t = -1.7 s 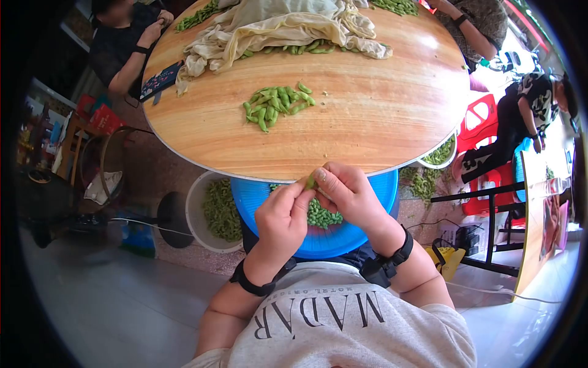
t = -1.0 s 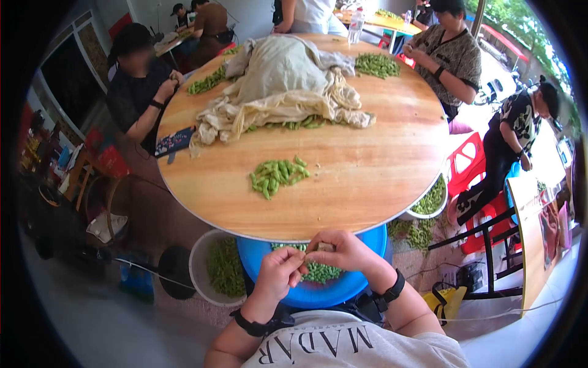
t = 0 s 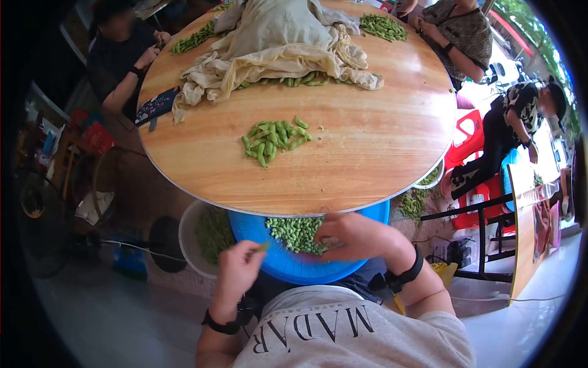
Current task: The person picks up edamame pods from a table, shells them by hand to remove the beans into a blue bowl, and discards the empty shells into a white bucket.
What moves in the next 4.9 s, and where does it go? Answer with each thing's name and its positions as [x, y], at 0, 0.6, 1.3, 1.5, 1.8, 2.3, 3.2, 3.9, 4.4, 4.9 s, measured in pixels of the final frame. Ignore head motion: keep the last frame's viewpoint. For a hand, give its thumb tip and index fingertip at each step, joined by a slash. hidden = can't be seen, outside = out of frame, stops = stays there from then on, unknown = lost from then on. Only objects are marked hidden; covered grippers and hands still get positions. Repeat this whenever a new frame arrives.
green edamame pod: hidden [308, 147] [319, 226] [320, 230] [320, 228] [319, 237] [308, 239] hidden hidden hidden
green edamame pod: hidden hidden hidden hidden hidden hidden hidden hidden [306, 162] [299, 199]
left hand: [264, 251]/[260, 248] [265, 205]/[265, 187] [320, 237]/[317, 225] [322, 239]/[319, 228] [319, 233]/[322, 232] [311, 239]/[314, 240] [306, 242]/[302, 247] [219, 242]/[213, 233] [290, 200]/[293, 190] [299, 208]/[302, 197]
right hand: [325, 255]/[320, 241] [321, 152]/[326, 154] [332, 212]/[327, 234] [330, 217]/[327, 234] [328, 226]/[327, 236] [326, 241]/[328, 233] [317, 255]/[319, 240] [315, 156]/[320, 150] [316, 165]/[323, 169] [318, 199]/[313, 206]

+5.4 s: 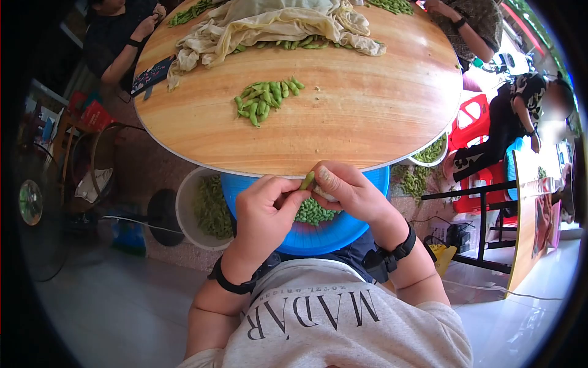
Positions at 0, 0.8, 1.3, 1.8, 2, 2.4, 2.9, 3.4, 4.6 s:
green edamame pod: [308, 180] [304, 188] [303, 199] [224, 187] hidden hidden hidden hidden hidden
green edamame pod: hidden hidden hidden hidden [292, 88] [283, 147] [304, 185] [308, 191] [306, 197]
left hand: [301, 189]/[298, 182] [292, 182]/[294, 185] [301, 196]/[303, 202] [221, 195]/[219, 190] [210, 192]/[203, 175] [270, 165]/[269, 139] [301, 195]/[297, 183] [306, 200]/[303, 191] [299, 196]/[301, 198]
right hand: [319, 167]/[314, 194] [314, 185]/[316, 197] [310, 204]/[310, 196] [315, 166]/[315, 158] [294, 95]/[305, 92] [291, 146]/[296, 148] [318, 169]/[310, 196] [312, 184]/[313, 201] [316, 211]/[314, 206]

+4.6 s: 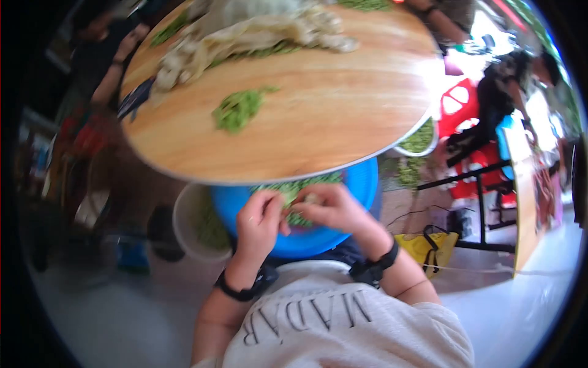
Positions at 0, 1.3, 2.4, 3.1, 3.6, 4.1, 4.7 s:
green edamame pod: [288, 199] [292, 212] hidden hidden hidden hidden hidden
green edamame pod: hidden hidden [263, 114] hidden hidden [314, 213] [294, 215]
left hand: [281, 198]/[283, 200] [285, 207]/[288, 211] [228, 170]/[221, 153] [287, 189]/[289, 180] [258, 214]/[260, 207] [289, 236]/[286, 234] [294, 226]/[291, 216]
right hand: [299, 212]/[298, 207] [296, 219]/[303, 205] [271, 103]/[276, 106] [293, 175]/[297, 179] [306, 215]/[309, 210] [314, 212]/[312, 210] [304, 201]/[301, 223]

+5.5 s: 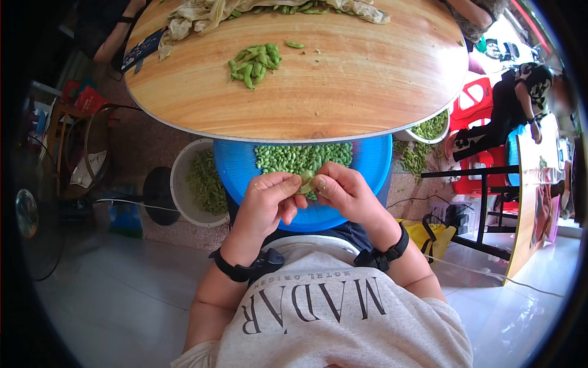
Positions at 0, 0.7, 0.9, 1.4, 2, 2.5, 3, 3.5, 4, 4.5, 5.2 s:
green edamame pod: [307, 182] [308, 193] [303, 194] [255, 170] [229, 155] [239, 174] hidden hidden hidden hidden hidden
green edamame pod: hidden hidden hidden hidden hidden hidden [248, 68] [277, 140] [316, 148] [318, 151] [313, 150]
left hand: [297, 176]/[303, 187] [301, 192]/[304, 194] [301, 191]/[303, 194] [250, 177]/[256, 177] [235, 166]/[237, 171] [238, 180]/[241, 183] [189, 168]/[189, 159] [277, 153]/[276, 140] [309, 160]/[311, 143] [311, 164]/[313, 149] [310, 156]/[315, 155]
right hand: [316, 179]/[316, 190] [314, 186]/[312, 183] [308, 188]/[305, 182] [319, 174]/[319, 168] [238, 155]/[236, 144] [263, 182]/[263, 173] [253, 67]/[252, 67] [303, 112]/[298, 130] [330, 126]/[324, 158] [331, 130]/[328, 159] [317, 150]/[321, 162]

